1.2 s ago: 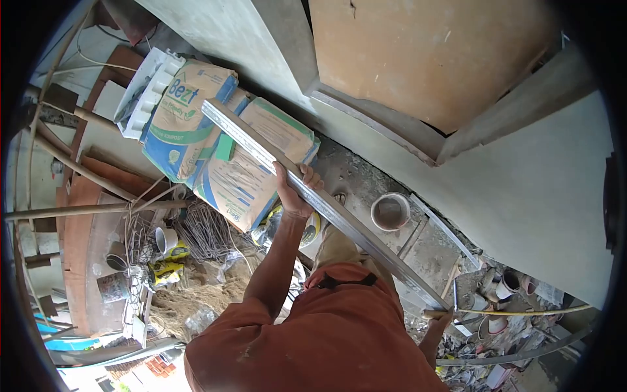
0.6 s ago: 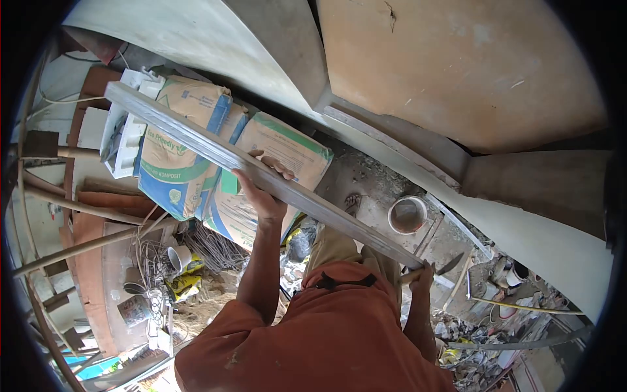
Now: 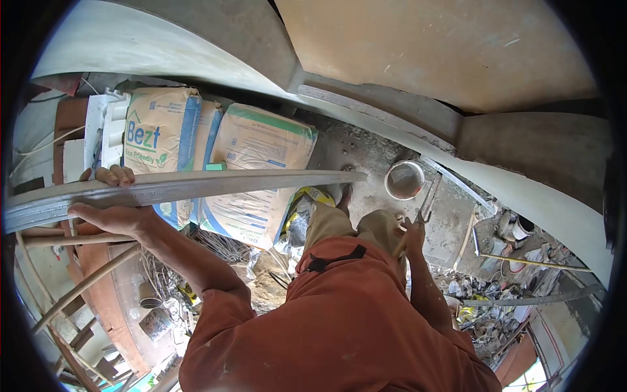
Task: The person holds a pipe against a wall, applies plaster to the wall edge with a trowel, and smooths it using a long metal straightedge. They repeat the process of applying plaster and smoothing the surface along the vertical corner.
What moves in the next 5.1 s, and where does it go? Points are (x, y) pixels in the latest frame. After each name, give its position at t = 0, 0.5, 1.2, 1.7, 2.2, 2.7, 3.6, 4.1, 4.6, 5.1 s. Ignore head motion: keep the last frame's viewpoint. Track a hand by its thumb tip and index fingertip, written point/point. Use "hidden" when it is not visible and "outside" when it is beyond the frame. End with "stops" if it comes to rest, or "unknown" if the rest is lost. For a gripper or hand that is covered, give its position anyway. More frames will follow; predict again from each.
long metal straightedge: (152, 189) (147, 129) (135, 104) (146, 77) (133, 74) (134, 85) (138, 83) (130, 74) (132, 69) (152, 64)
left hand: (69, 212)/(90, 167) (85, 150)/(111, 110) (59, 136)/(99, 62) (133, 69)/(140, 53) (130, 61)/(122, 66) (138, 70)/(129, 82) (167, 75)/(150, 75) (146, 67)/(133, 79) (143, 64)/(134, 74) (158, 77)/(133, 89)
right hand: (406, 217)/(417, 210) (418, 218)/(428, 214) (413, 219)/(420, 214) (412, 220)/(419, 215) (413, 222)/(418, 218) (405, 227)/(410, 221) (406, 222)/(411, 218) (411, 223)/(416, 218) (408, 222)/(414, 217) (418, 211)/(424, 206)

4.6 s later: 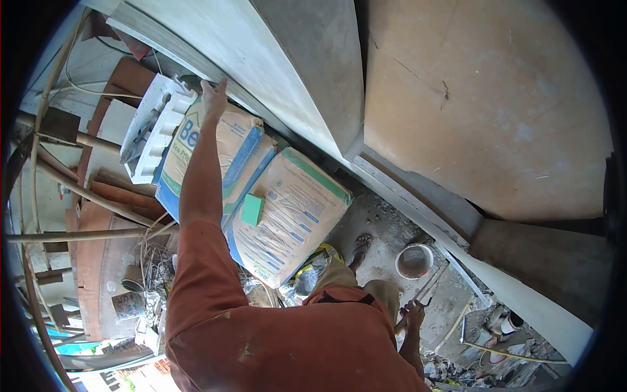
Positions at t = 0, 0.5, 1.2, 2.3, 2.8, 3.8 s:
long metal straightedge: (211, 72) (231, 77) stops
wooden-handled trowel: (423, 297) (430, 292) hidden (436, 319) (435, 315) (433, 322)
left hand: (228, 76)/(214, 80) (239, 97)/(210, 94) (348, 258)/(344, 254) (378, 289)/(372, 282) (366, 298)/(359, 291) (380, 254)/(380, 253)
right hand: (410, 301)/(416, 297) (421, 293)/(427, 290) (421, 292)/(425, 289) (428, 332)/(432, 327) (427, 323)/(429, 321) (412, 334)/(420, 333)

